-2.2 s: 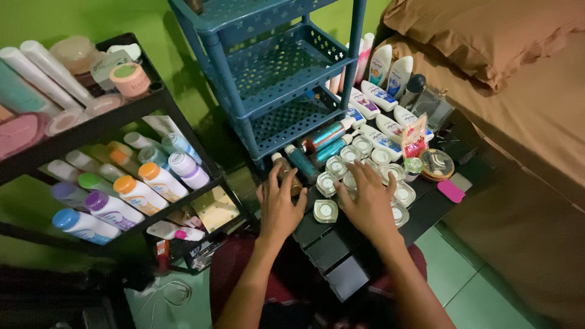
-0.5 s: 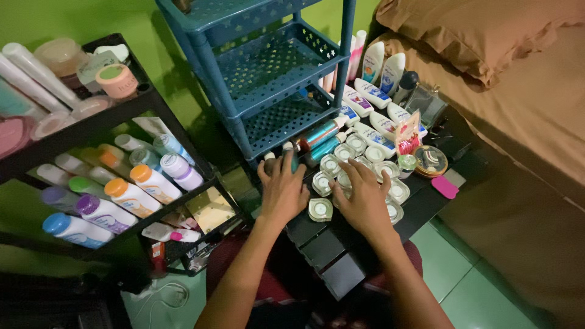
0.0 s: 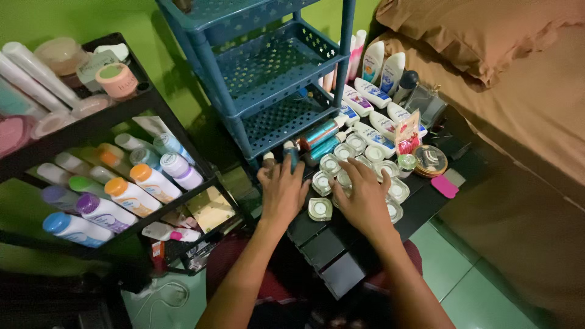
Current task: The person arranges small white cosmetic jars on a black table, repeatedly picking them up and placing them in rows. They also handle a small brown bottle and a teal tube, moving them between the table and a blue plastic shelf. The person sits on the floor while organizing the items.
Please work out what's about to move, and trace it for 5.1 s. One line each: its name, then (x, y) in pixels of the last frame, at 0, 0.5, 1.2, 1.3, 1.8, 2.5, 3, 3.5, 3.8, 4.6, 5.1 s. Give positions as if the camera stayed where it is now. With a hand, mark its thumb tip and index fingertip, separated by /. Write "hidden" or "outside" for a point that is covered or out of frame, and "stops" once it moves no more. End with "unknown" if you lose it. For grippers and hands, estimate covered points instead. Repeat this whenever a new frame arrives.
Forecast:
teal pump bottle: (292, 160) (290, 162) (292, 159) (292, 159) (293, 163) (293, 163) (293, 171) (291, 167) (292, 166) (324, 162) (343, 138)
left hand: (307, 182)/(301, 164) (299, 177)/(290, 159) (303, 186)/(301, 160) (303, 186)/(302, 161) (299, 187)/(303, 171) (302, 194)/(301, 172) (291, 201)/(289, 172) (284, 202)/(277, 176) (284, 198)/(277, 176) (288, 191)/(274, 172) (335, 151)/(325, 131)
right hand: (333, 184)/(342, 163) (306, 157)/(312, 123) (311, 160)/(321, 127) (314, 159)/(325, 126) (329, 155)/(338, 130) (327, 161)/(332, 142) (301, 190)/(302, 161) (290, 201)/(286, 173) (292, 192)/(291, 170) (341, 179)/(343, 160) (367, 149)/(347, 145)

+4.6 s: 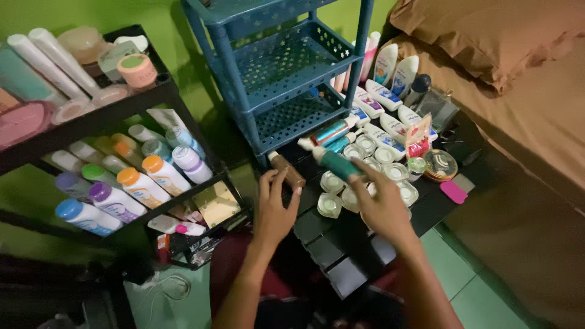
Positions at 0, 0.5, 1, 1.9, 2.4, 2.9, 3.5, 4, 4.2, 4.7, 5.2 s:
teal pump bottle: (335, 163) (355, 140) (354, 126) (352, 125) (353, 126) (355, 125) (355, 127) (357, 135) (360, 140) (361, 147) (359, 132)
left hand: (298, 191)/(285, 171) (347, 152)/(338, 132) (346, 143)/(341, 124) (343, 141)/(341, 126) (344, 144)/(341, 128) (344, 142)/(342, 132) (345, 139)/(343, 131) (349, 140)/(352, 128) (350, 140)/(356, 129) (353, 143)/(358, 132) (355, 149)/(352, 120)
right hand: (352, 181)/(354, 162) (379, 152)/(359, 147) (368, 146)/(356, 134) (368, 148)/(364, 136) (365, 150)/(365, 136) (368, 147)/(365, 141) (369, 146)/(365, 139) (376, 145)/(366, 131) (378, 146)/(367, 133) (381, 149)/(367, 135) (375, 157)/(370, 135)

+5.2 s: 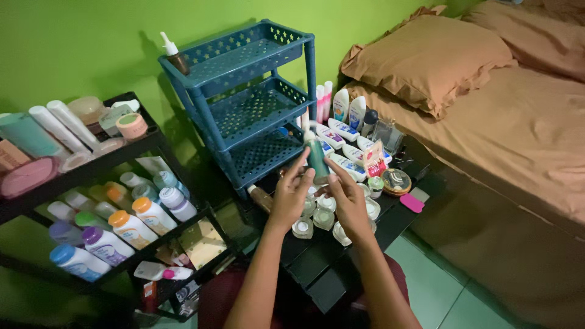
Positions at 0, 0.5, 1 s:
left hand: (312, 172)/(309, 149) (299, 160)/(317, 157) (311, 177)/(310, 157)
right hand: (330, 177)/(326, 159) (341, 160)/(326, 153) (325, 183)/(331, 161)

